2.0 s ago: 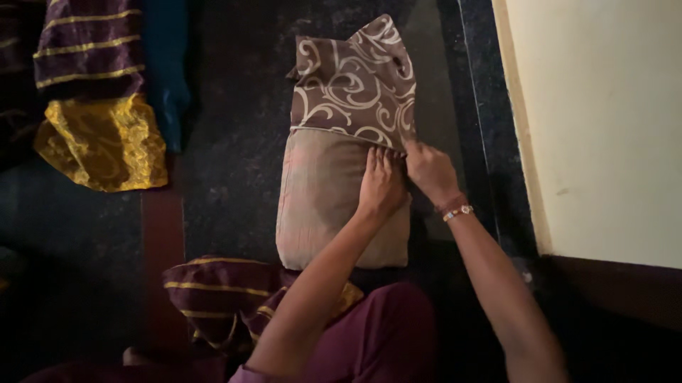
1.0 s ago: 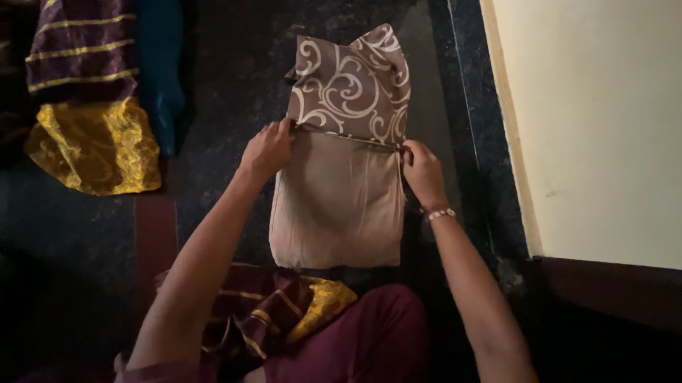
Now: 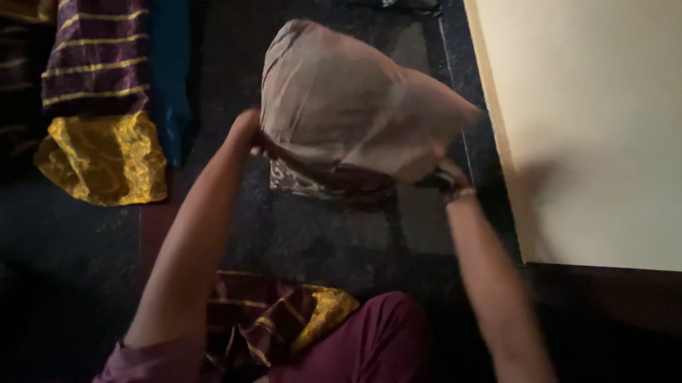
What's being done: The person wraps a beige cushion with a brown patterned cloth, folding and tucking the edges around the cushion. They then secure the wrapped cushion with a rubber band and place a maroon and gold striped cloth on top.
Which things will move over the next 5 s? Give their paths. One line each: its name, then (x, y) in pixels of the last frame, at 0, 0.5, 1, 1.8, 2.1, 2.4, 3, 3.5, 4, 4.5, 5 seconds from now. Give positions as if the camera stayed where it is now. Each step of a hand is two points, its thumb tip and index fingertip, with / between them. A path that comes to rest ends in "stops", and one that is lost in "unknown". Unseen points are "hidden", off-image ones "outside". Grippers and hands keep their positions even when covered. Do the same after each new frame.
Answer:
beige cushion: (352, 106) (339, 101) (350, 217) (319, 235) (318, 237) (319, 235) (307, 259) (337, 206) (349, 162) (341, 154) (343, 157)
brown swirl-patterned cushion cover: (320, 185) (316, 178) (344, 111) (334, 128) (338, 125) (338, 125) (335, 141) (364, 104) (362, 65) (355, 54) (357, 60)
left hand: (293, 144)/(293, 138) (286, 145)/(294, 127) (273, 114)/(274, 103) (272, 183)/(278, 160) (282, 175)/(295, 157) (318, 175)/(321, 170) (309, 200)/(313, 183) (348, 128)/(354, 120) (358, 125)/(361, 117) (320, 82)/(318, 77) (300, 91)/(291, 91)
right hand: (407, 150)/(403, 155) (407, 162)/(405, 164) (419, 166)/(420, 164) (391, 194)/(386, 187) (386, 193)/(384, 190) (386, 196)/(384, 190) (391, 170)/(380, 176) (407, 97)/(412, 87) (377, 133)/(380, 107) (371, 99)/(369, 96) (411, 107)/(410, 99)

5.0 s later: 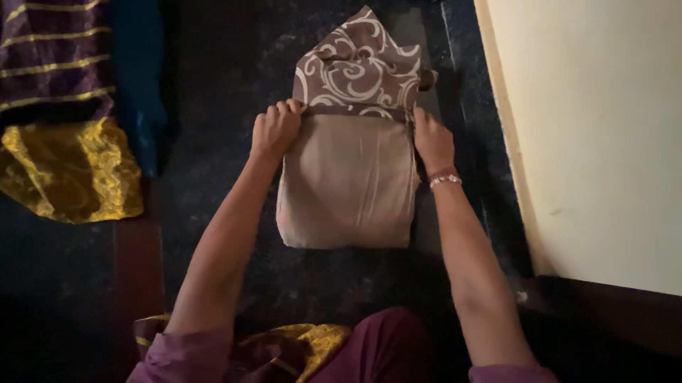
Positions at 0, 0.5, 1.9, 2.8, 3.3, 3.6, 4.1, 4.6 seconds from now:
beige cushion: (346, 179) (342, 196) (330, 190) (318, 172) (315, 155) (309, 152) (305, 147) (326, 151)
brown swirl-patterned cushion cover: (359, 72) (359, 88) (366, 88) (391, 84) (405, 103) (410, 107) (415, 122) (426, 131)
left hand: (297, 108)/(287, 109) (375, 289)/(390, 237) (392, 151)/(387, 151) (389, 174)/(387, 159) (383, 209)/(393, 188) (379, 197)/(375, 189) (380, 189)/(377, 190) (340, 231)/(336, 199)
right hand: (420, 122)/(418, 112) (412, 154)/(414, 149) (424, 160)/(422, 143) (437, 165)/(427, 153) (406, 183)/(415, 178) (403, 188)/(410, 184) (384, 194)/(395, 194) (393, 208)/(403, 205)

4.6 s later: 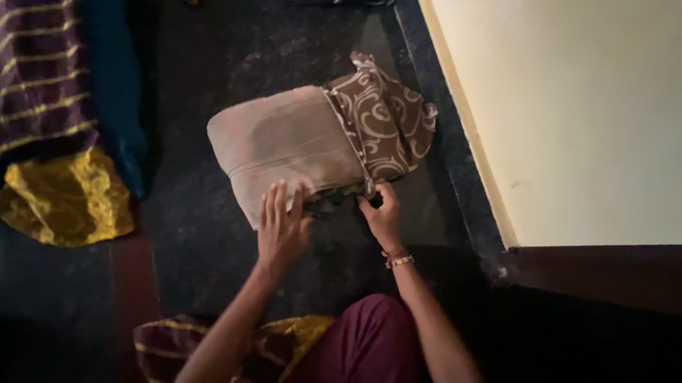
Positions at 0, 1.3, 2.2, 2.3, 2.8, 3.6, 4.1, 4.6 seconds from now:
beige cushion: (288, 149) (308, 176) (317, 188) (316, 189) (319, 172) (325, 175) (319, 188) (319, 185)
brown swirl-patterned cushion cover: (382, 122) (376, 105) (374, 107) (377, 111) (378, 112) (356, 94) (304, 75) (295, 72)
left hand: (310, 221)/(301, 190) (373, 211)/(400, 183) (350, 159)/(356, 130) (323, 137)/(336, 118) (321, 117)/(325, 112) (310, 108)/(309, 110) (276, 141)/(281, 131) (257, 134)/(256, 126)
right hand: (361, 196)/(370, 193) (398, 173)/(406, 166) (392, 177)/(393, 170) (392, 179)/(396, 171) (289, 232)/(292, 194) (302, 229)/(302, 188) (297, 231)/(298, 193) (257, 185)/(267, 149)

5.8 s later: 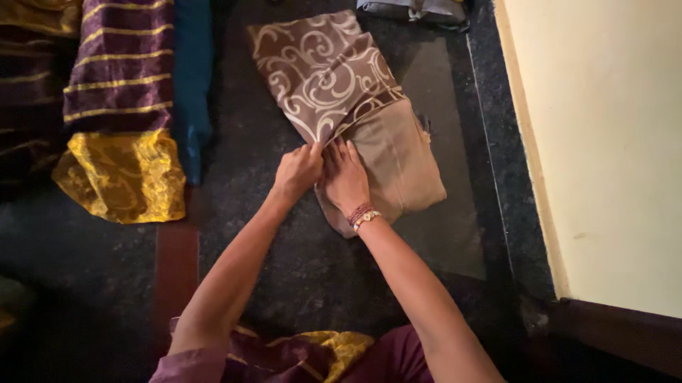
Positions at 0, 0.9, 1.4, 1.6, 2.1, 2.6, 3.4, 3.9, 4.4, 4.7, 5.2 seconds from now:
beige cushion: (382, 165) (368, 175) (357, 195) (360, 197) (356, 189) (341, 194) (342, 191) (318, 193) (310, 182) (313, 182) (291, 182)
brown swirl-patterned cushion cover: (325, 77) (328, 76) (321, 78) (324, 79) (328, 74) (325, 76) (333, 73) (337, 72) (327, 63) (328, 59) (338, 69)
left hand: (318, 158)/(315, 153) (325, 160)/(322, 140) (390, 121)/(387, 120) (393, 128)/(388, 126) (396, 115)/(394, 114) (382, 113)/(378, 116) (387, 115)/(384, 115) (387, 117)/(380, 113) (365, 119)/(368, 106) (364, 121)/(369, 109) (367, 145)/(368, 143)
right hand: (321, 172)/(324, 145) (384, 162)/(420, 133) (369, 183)/(407, 149) (371, 174)/(413, 146) (392, 161)/(429, 152) (370, 171)/(380, 151) (393, 131)/(394, 119) (370, 164)/(368, 156) (344, 157)/(349, 137) (345, 149)/(351, 131) (327, 165)/(327, 155)

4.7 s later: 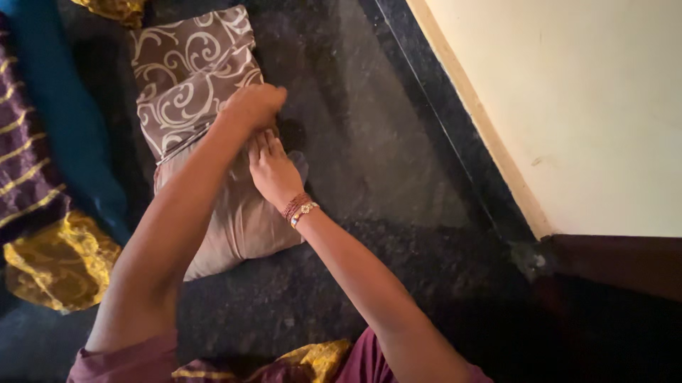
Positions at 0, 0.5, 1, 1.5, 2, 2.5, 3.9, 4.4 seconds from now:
beige cushion: (237, 207) (227, 211) (230, 211) (204, 210) (204, 215) (198, 219) (182, 184) (174, 191)
brown swirl-patterned cushion cover: (197, 77) (206, 85) (208, 84) (201, 90) (204, 94) (211, 101) (277, 110) (269, 105)
left hand: (272, 121)/(272, 106) (281, 146)/(280, 144) (248, 151)/(248, 145) (269, 164)/(267, 159) (270, 156)/(266, 152) (273, 162)/(271, 157) (253, 221)/(260, 204) (261, 219)/(262, 206)
right hand: (258, 161)/(256, 139) (259, 179)/(256, 169) (261, 173)/(258, 142) (250, 190)/(250, 170) (279, 196)/(284, 189) (260, 198)/(262, 183) (247, 209)/(247, 211) (253, 213)/(250, 212)

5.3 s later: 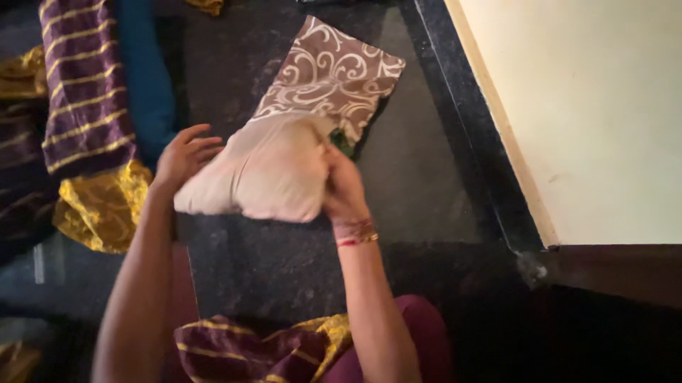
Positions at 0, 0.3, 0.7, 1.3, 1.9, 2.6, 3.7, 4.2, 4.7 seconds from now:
beige cushion: (266, 170) (287, 122) (320, 55) (377, 72) (306, 113) (360, 133) (360, 132) (357, 141) (370, 147)
brown swirl-patterned cushion cover: (332, 80) (343, 67) (379, 111) (425, 166) (402, 91) (368, 244) (354, 249) (340, 251) (344, 251)
left hand: (199, 143)/(205, 129) (295, 209)/(284, 177) (350, 152)/(337, 123) (383, 167)/(392, 153) (378, 176)/(389, 153) (409, 199)/(403, 186) (405, 179)/(398, 178) (290, 202)/(300, 187) (304, 171)/(302, 168)
right hand: (320, 154)/(308, 137) (365, 126)/(352, 115) (395, 80)/(399, 66) (452, 88)/(446, 80) (358, 161)/(374, 104) (396, 157)/(422, 167) (403, 192)/(406, 176) (355, 210)/(359, 190) (326, 179)/(328, 178)

